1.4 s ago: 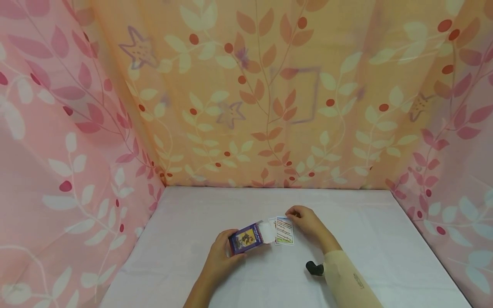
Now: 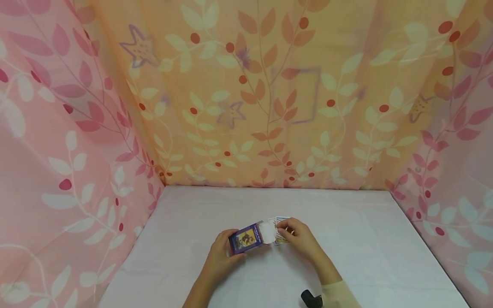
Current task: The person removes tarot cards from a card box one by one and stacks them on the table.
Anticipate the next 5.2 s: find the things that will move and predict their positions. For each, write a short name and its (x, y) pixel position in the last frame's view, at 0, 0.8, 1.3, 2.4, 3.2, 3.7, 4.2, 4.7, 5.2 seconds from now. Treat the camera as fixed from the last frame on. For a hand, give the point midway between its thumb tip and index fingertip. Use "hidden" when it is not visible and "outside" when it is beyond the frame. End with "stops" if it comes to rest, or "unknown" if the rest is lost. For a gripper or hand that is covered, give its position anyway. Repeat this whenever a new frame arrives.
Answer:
right hand: (278, 231) (275, 234) (272, 236) (267, 239) (266, 240) (265, 240) (265, 242) (267, 240) (269, 240)

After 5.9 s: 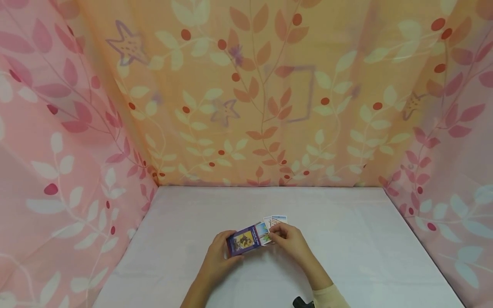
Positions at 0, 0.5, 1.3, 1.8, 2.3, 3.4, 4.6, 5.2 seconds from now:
tarot card with red figure and green grass: (263, 234) (265, 232) (268, 230) (270, 228) (274, 228) (286, 231) (286, 224) (282, 226)
right hand: (269, 235) (273, 231) (279, 225) (283, 223) (288, 221) (298, 218) (293, 210) (285, 211)

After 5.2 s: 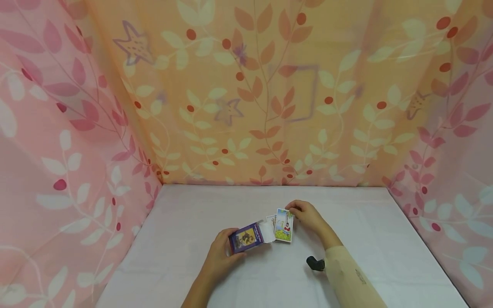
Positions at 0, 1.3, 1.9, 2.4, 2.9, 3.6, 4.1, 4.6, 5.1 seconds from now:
right hand: (288, 210) (284, 213) (285, 213) (284, 212) (285, 214) (286, 214) (284, 221) (282, 227) (279, 229)

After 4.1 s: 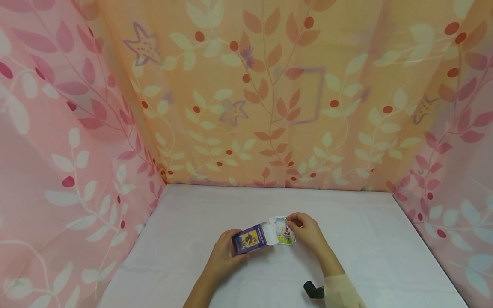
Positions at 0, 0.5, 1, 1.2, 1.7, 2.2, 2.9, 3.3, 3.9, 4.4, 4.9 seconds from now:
right hand: (288, 223) (286, 229) (282, 231) (281, 231) (276, 234) (272, 237) (266, 241) (265, 241) (265, 242) (268, 242) (271, 240)

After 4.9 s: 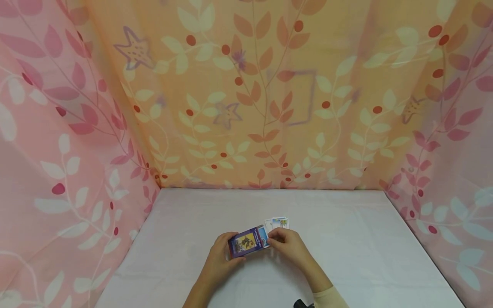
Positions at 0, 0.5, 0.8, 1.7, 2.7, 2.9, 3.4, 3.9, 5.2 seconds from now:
tarot card with blue picture: (263, 236) (265, 235) (267, 234) (270, 231) (279, 229) (282, 228) (289, 230) (290, 232) (284, 230)
right hand: (267, 241) (270, 238) (272, 236) (280, 229) (294, 221) (296, 220) (300, 219) (301, 219) (289, 217)

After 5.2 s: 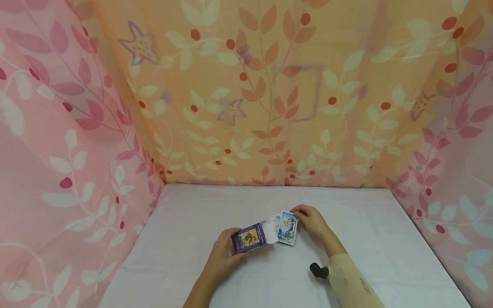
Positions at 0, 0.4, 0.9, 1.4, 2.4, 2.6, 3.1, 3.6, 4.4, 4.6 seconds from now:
right hand: (293, 214) (291, 215) (290, 215) (289, 215) (289, 216) (289, 216) (291, 213) (294, 214) (287, 223) (283, 225)

